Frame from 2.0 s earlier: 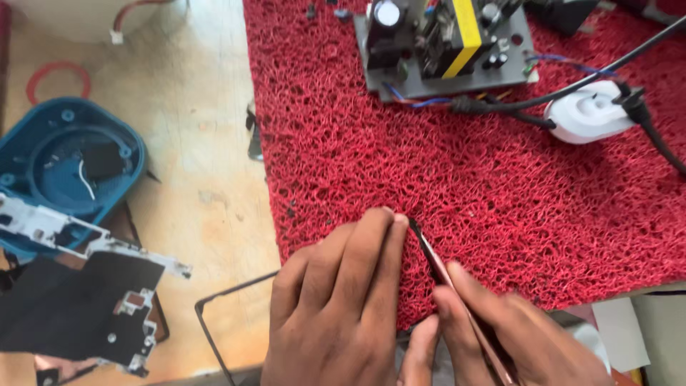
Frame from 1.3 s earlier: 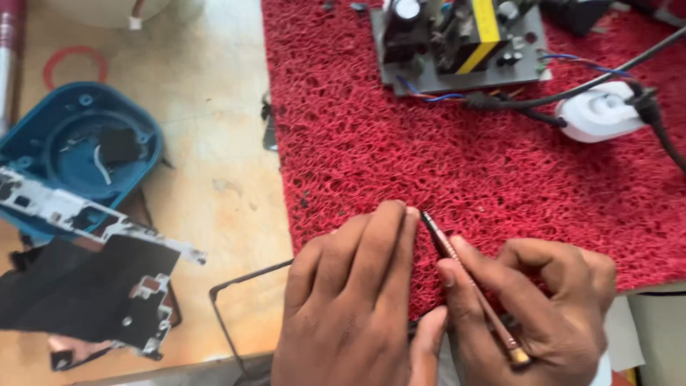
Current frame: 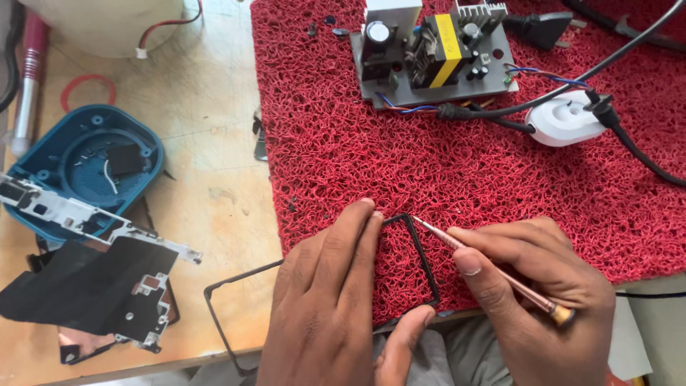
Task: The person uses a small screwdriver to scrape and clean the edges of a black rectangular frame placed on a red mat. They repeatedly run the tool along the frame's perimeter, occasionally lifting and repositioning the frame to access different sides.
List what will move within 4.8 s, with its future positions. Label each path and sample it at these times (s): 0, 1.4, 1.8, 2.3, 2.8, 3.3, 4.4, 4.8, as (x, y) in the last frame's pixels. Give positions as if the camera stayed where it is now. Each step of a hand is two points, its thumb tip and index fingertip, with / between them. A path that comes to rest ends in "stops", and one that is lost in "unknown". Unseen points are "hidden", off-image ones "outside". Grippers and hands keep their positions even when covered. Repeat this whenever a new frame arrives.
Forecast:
black rectangular phone frame: (322, 295) (406, 252) (353, 232) (349, 223) (353, 220) (353, 215) (341, 213) (344, 212)
small copper-colored screwdriver: (495, 270) (573, 298) (512, 292) (508, 287) (526, 260) (494, 225) (496, 247) (493, 236)
left hand: (422, 315)/(363, 214) (455, 357)/(445, 271) (462, 310)/(449, 239) (463, 292)/(450, 223) (458, 290)/(448, 226) (450, 287)/(444, 223) (436, 231)/(437, 216) (435, 235)/(439, 216)
right hand: (458, 255)/(461, 226) (551, 286)/(557, 253) (509, 284)/(517, 262) (504, 286)/(506, 262) (496, 260)/(495, 234) (469, 233)/(457, 210) (499, 261)/(459, 229) (489, 258)/(458, 213)

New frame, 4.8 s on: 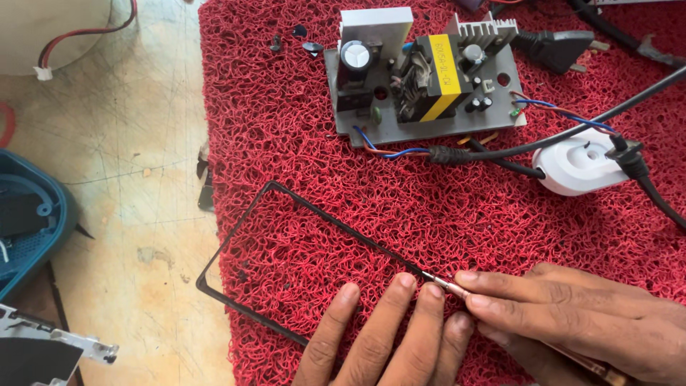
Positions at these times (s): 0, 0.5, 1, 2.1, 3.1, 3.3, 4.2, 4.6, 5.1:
black rectangular phone frame: (332, 287) (332, 283) (335, 280) (341, 283) (347, 277) (348, 274) (338, 272) (336, 278) (345, 273)
small copper-colored screwdriver: (517, 325) (514, 324) (519, 318) (534, 318) (424, 259) (410, 251) (343, 224) (317, 262) (321, 266)
left hand: (446, 322)/(454, 307) (445, 337)/(450, 304) (464, 375)/(451, 296) (466, 379)/(459, 306) outside/(448, 324) outside/(440, 321) outside/(441, 317) (437, 383)/(444, 319) (443, 380)/(443, 316)
right hand: (510, 348)/(474, 294) (496, 341)/(468, 301) (485, 332)/(469, 293) (495, 325)/(475, 290) (403, 272)/(370, 233) (382, 259)/(349, 222) (320, 240)/(287, 215) (304, 278)/(253, 256) (308, 278)/(260, 251)

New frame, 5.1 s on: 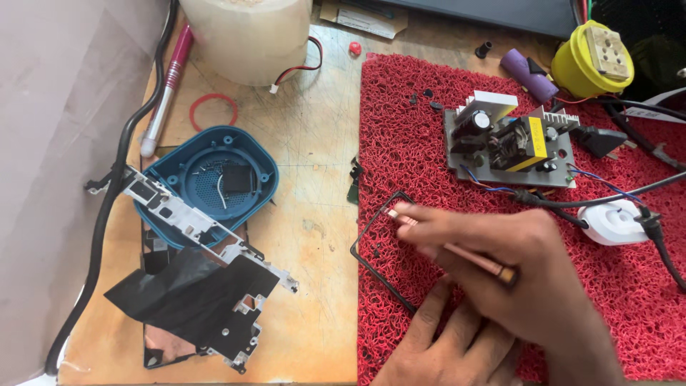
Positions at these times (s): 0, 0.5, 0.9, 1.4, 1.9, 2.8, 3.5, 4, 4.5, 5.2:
black rectangular phone frame: (429, 270) (435, 265) (441, 261) (478, 346) outside (498, 361) (431, 307) (448, 303) (455, 306) (446, 296)
small copper-colored screwdriver: (450, 246) (460, 236) (415, 296) outside outside outside (665, 348) (626, 337) (571, 352) (588, 305)
left hand: (506, 360)/(510, 310) (514, 365)/(513, 319) (509, 381)/(517, 322) outside outside outside/(455, 385) (427, 346)/(431, 314) (460, 353)/(447, 319) (440, 343)/(443, 331) (428, 336)/(417, 336)
right hand: (433, 254)/(409, 229) (435, 249)/(414, 223) (397, 293)/(373, 270) outside/(679, 354) outside outside (672, 343)/(632, 351) (634, 330)/(588, 329) (588, 305)/(550, 300) (618, 307)/(571, 295)

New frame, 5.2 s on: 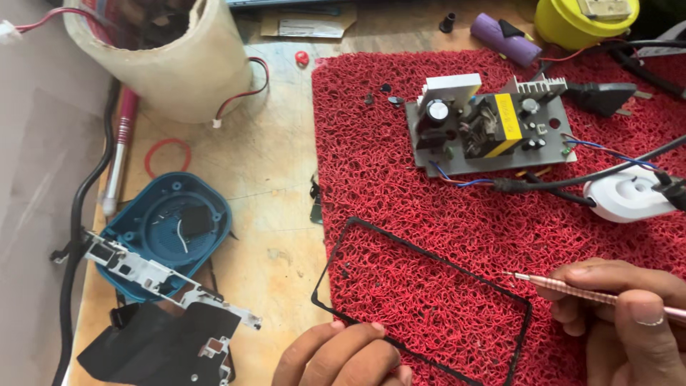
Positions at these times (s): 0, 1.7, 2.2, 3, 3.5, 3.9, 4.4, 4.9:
black rectangular phone frame: (422, 306) (438, 325) outside outside outside outside outside outside
small copper-colored screwdriver: (606, 297) (614, 291) outside stops
left hand: (405, 353)/(389, 355) outside outside outside outside outside outside outside
right hand: (642, 297)/(588, 284) (547, 319)/(549, 266) unknown

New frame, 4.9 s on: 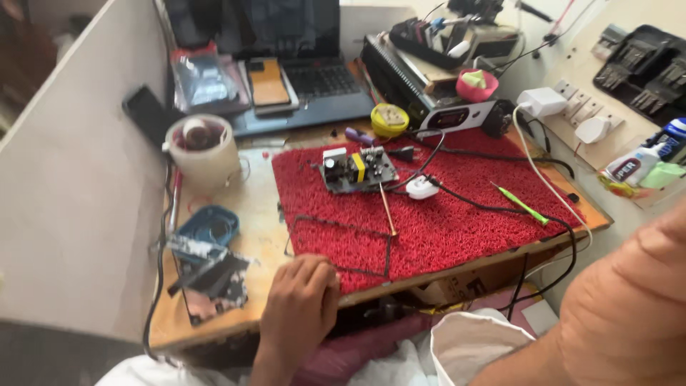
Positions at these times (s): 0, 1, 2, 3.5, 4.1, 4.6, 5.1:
black rectangular phone frame: (341, 246) (351, 244) (351, 246) (320, 229) (343, 219) (335, 230) (338, 235)
small copper-colored screwdriver: (387, 209) (415, 195) (387, 229) (385, 205) (388, 204) (407, 192) (407, 199)
left hand: (337, 280)/(332, 276) (350, 273)/(346, 260) (352, 262)/(346, 247) (269, 212)/(293, 188) (320, 211)/(295, 186) (333, 216)/(298, 191) (380, 265)/(369, 236)
right hand: (589, 229)/(568, 185) (411, 205)/(401, 194) (392, 242)/(391, 236) (437, 226)/(439, 239) (392, 204)/(389, 192) (412, 192)/(411, 188) (405, 196)/(402, 200)

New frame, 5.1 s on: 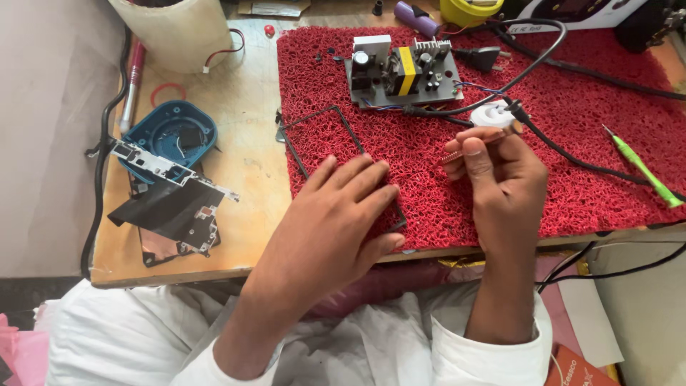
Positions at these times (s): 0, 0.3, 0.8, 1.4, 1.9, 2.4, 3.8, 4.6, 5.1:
black rectangular phone frame: (343, 177) (339, 166) (330, 161) (361, 212) (368, 211) (357, 188) (359, 183) (357, 187) (359, 191)
small copper-colored screwdriver: (477, 146) (461, 133) (457, 137) (481, 171) (454, 189) (424, 211) (432, 225) (426, 217) (418, 206)
left hand: (398, 239)/(392, 189) (382, 232)/(377, 216) (379, 233)/(383, 201) (407, 302)/(416, 257) (399, 205)/(383, 158) (386, 189)/(371, 144) (401, 205)/(372, 145) (402, 206)/(370, 147) (397, 212)/(371, 147)
right hand: (469, 136)/(459, 141) (463, 128)/(455, 137) (461, 132)/(453, 141) (479, 169)/(468, 159) (440, 188)/(441, 168) (424, 224)/(422, 194) (434, 235)/(428, 207) (428, 228)/(423, 205) (418, 219)/(413, 196)

